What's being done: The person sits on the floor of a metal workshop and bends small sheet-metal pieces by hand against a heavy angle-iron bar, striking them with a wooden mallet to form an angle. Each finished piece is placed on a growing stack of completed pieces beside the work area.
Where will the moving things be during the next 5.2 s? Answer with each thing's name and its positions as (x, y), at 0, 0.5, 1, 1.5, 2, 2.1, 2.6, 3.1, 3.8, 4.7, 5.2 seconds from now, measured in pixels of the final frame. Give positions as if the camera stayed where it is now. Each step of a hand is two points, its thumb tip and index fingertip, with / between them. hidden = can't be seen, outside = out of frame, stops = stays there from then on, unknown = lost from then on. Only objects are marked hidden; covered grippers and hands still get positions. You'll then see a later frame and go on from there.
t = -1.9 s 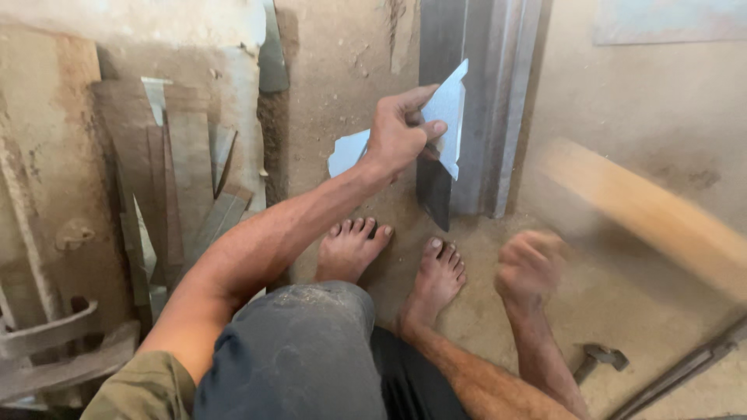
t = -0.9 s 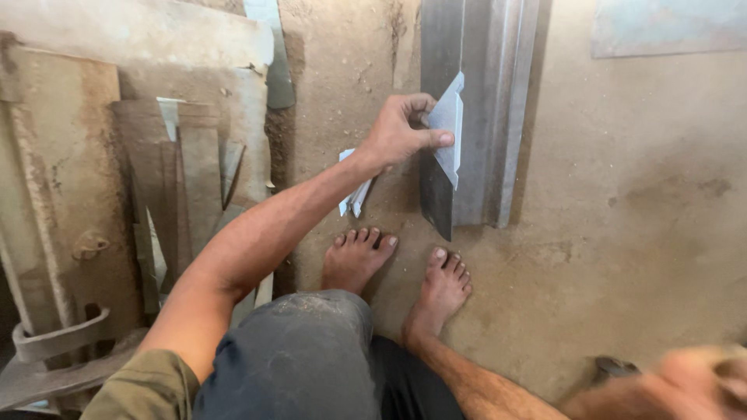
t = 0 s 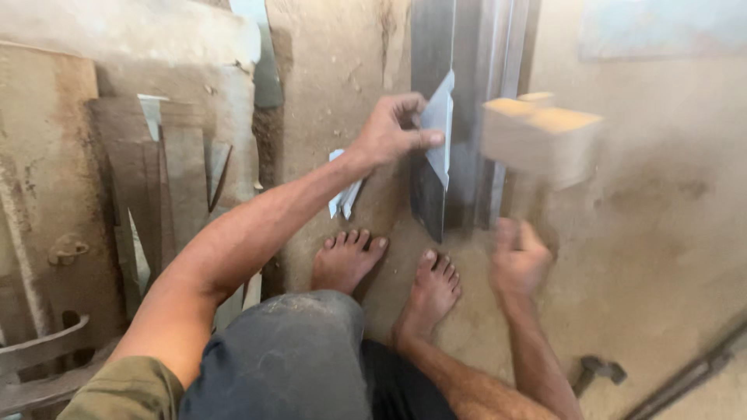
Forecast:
wooden mallet: (537, 152) (687, 282) (607, 129) (623, 145) (675, 249) (582, 140) (683, 266) (689, 219) (633, 182) (594, 202) (592, 199)
stack of triangular metal pieces: (344, 194) (344, 194) (344, 194) (344, 194) (344, 194) (344, 194) (344, 194) (344, 194) (344, 194) (344, 197) (357, 170)
left hand: (444, 140)/(438, 127) (447, 143)/(436, 129) (450, 140)/(437, 125) (453, 142)/(430, 98) (449, 148)/(426, 103) (450, 146)/(426, 101) (452, 145)/(430, 98) (454, 145)/(431, 98) (461, 137)/(436, 94) (356, 182)/(381, 175) (333, 166)/(337, 153)
right hand: (545, 232)/(522, 247) (611, 238)/(555, 249) (555, 212)/(531, 232) (591, 232)/(555, 243) (564, 226)/(529, 226) (520, 223)/(504, 226) (559, 252)/(527, 252) (617, 263)/(554, 259) (568, 234)/(540, 250) (535, 253)/(543, 269) (534, 253)/(544, 266)

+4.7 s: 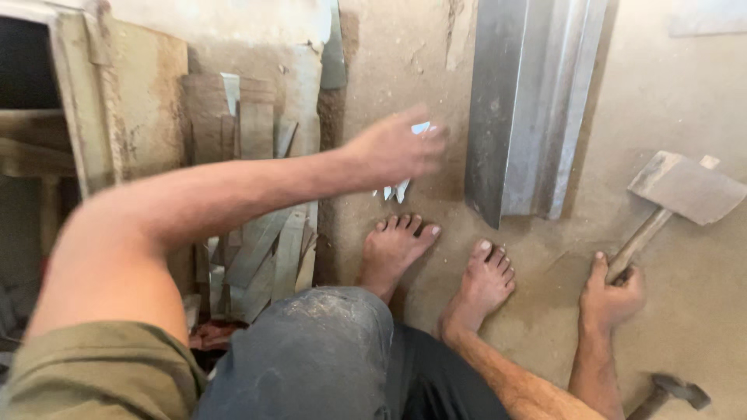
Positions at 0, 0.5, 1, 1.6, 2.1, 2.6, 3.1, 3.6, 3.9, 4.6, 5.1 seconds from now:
wooden mallet: (677, 198) (674, 195) (678, 199) (682, 200) (679, 212) (582, 160) (569, 161) (651, 186) (623, 169) (715, 248) (695, 132)
stack of triangular metal pieces: (399, 175) (412, 153) (406, 51) (404, 43) stops
triangular sheet-metal piece: hidden hidden hidden (386, 37) (497, 107) (498, 110) (504, 111) stops
left hand: (409, 165)/(436, 159) (386, 151)/(391, 138) (413, 79)/(382, 34) (382, 49)/(366, 32) (486, 116)/(491, 91) (484, 114)/(492, 97) (490, 113)/(497, 95) (491, 114)/(501, 100) stops
right hand: (600, 253)/(609, 271) (599, 253)/(610, 268) (598, 253)/(608, 269) (601, 252)/(613, 263) (575, 284)/(586, 281) (548, 254)/(542, 255) (553, 256)/(561, 262) (567, 260)/(566, 267) (559, 254)/(555, 264) (571, 248)/(565, 261) (581, 242)/(569, 256)

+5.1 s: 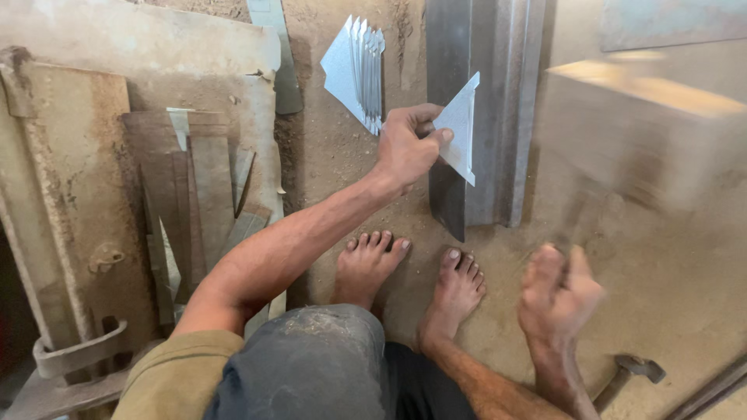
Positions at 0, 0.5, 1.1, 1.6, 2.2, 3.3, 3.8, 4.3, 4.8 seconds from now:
wooden mallet: (630, 142) (553, 167) (559, 167) (557, 169) (615, 172) (651, 234) (638, 145) (574, 166) (542, 175)
triangular sheet-metal piece: (461, 127) (456, 218) (411, 208) stops
triangular sheet-metal piece: hidden hidden (328, 71) (382, 91) (467, 125) (463, 122) (461, 123) (418, 167) (421, 189)
left hand: (447, 132)/(455, 119) (434, 203)/(444, 197) (356, 89)/(326, 52) (379, 103)/(374, 76) (446, 129)/(452, 111) (448, 131)/(456, 112) (447, 133)/(455, 114) (409, 142)/(402, 114) (343, 78)/(320, 61)
right hand: (541, 249)/(532, 262) (531, 250)/(522, 274) (527, 248)/(522, 269) (523, 255)/(519, 275) (553, 275)/(533, 282) (536, 250)/(529, 264) (549, 245)/(533, 260) (538, 254)/(528, 274) (520, 259)/(509, 278)

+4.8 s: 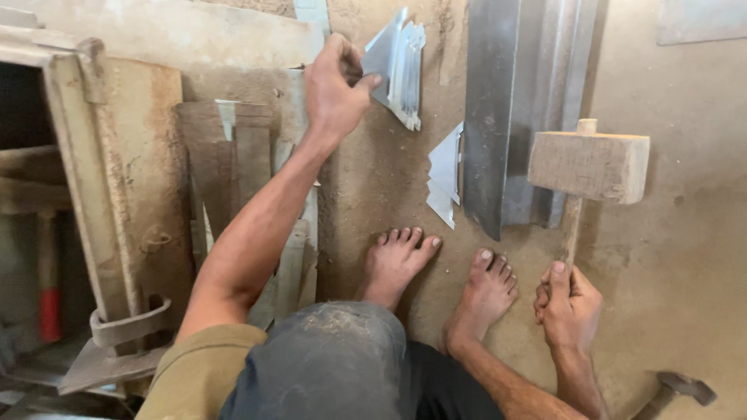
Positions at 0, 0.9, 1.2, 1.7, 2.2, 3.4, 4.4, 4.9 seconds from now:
wooden mallet: (585, 175) (706, 275) (720, 294) (651, 146) (573, 137) (609, 167) (611, 208) (715, 211)
triangular sheet-metal piece: (383, 58) (499, 117) (501, 117) (499, 120) (498, 120) (437, 170) hidden hidden
triangular sheet-metal piece: hidden hidden hidden hidden hidden (460, 95) (508, 116) (509, 116)
left hand: (382, 73)/(360, 56) (487, 126)/(493, 104) (488, 127)/(494, 103) (487, 129)/(493, 109) (489, 130)/(490, 108) (444, 115)/(441, 84) (487, 129)/(497, 107) (489, 129)/(498, 107)
right hand: (557, 263)/(544, 282) (586, 278)/(578, 279) (617, 314)/(597, 291) (574, 247)/(564, 265) (551, 241)/(555, 262) (569, 261)/(554, 279) (555, 265)/(569, 259) (606, 271)/(578, 281)

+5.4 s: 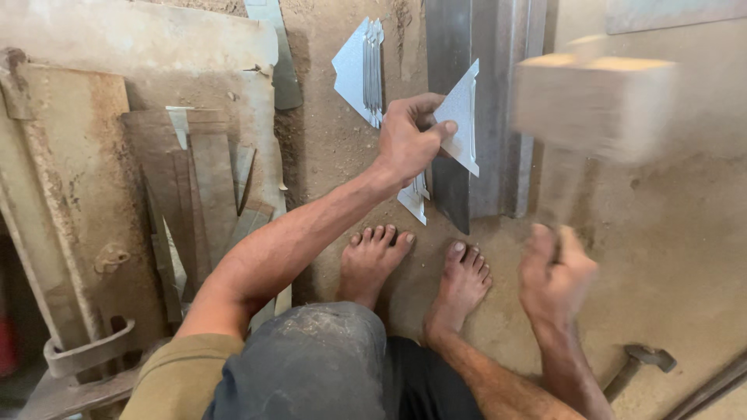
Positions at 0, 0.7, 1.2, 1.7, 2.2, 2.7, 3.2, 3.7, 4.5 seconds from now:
wooden mallet: (589, 119) (586, 156) (582, 158) (556, 147) (690, 276) (515, 148) (645, 224) (660, 143) (553, 157)
triangular sheet-metal piece: (461, 118) (406, 166) (406, 166) (406, 166) hidden hidden hidden hidden hidden
triangular sheet-metal piece: hidden (339, 67) (332, 68) (455, 120) (468, 119) (466, 115) (466, 115) (465, 117) (413, 165)
left hand: (452, 125)/(458, 106) (354, 90)/(329, 57) (327, 77)/(316, 66) (439, 121)/(442, 105) (446, 125)/(452, 106) (448, 125)/(453, 104) (447, 126)/(454, 107) (449, 126)/(456, 108) (336, 98)/(323, 65)
right hand: (532, 232)/(529, 249) (547, 246)/(535, 264) (544, 248)/(532, 263) (526, 242)/(515, 257) (606, 311)/(579, 286) (508, 241)/(520, 254) (564, 255)/(546, 251) (567, 237)/(547, 261) (530, 246)/(520, 268)

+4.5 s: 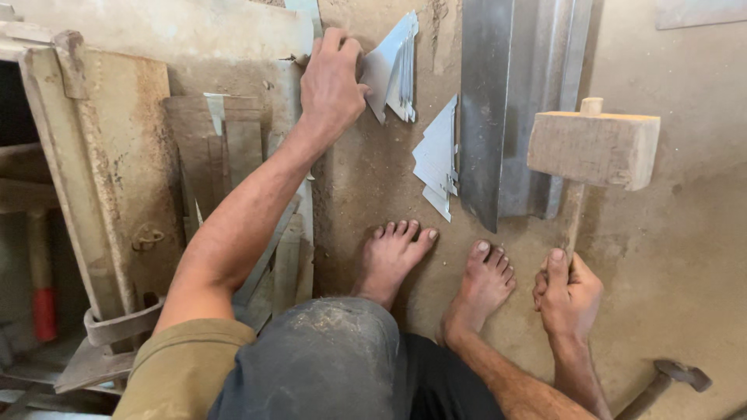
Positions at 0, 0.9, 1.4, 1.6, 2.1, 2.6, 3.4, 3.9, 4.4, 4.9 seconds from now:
wooden mallet: (588, 159) (608, 170) (578, 148) (583, 145) (666, 171) (561, 161) (674, 178) (602, 164) (587, 155) (719, 279)
triangular sheet-metal piece: (379, 75) (409, 64) (506, 110) (511, 108) (512, 106) (512, 104) (505, 107) (440, 158) (440, 158) hidden
triangular sheet-metal piece: hidden hidden (368, 63) (368, 63) (368, 63) (368, 63) (368, 63) (376, 51) (481, 112) (494, 108)
left hand: (366, 92)/(355, 58) (384, 87)/(383, 56) (472, 123)/(482, 104) (477, 123)/(485, 100) (479, 124)/(487, 99) (482, 124)/(489, 100) (482, 123)/(490, 99) (378, 84)/(357, 34) (471, 121)/(476, 96) (482, 119)/(489, 93)
right hand: (558, 250)/(546, 272) (563, 258)/(551, 276) (546, 243)/(537, 263) (559, 248)/(547, 265) (573, 256)/(568, 271) (554, 255)/(555, 260) (563, 229)/(560, 247) (564, 254)/(546, 272) (550, 250)/(537, 269) (594, 283)/(583, 271)

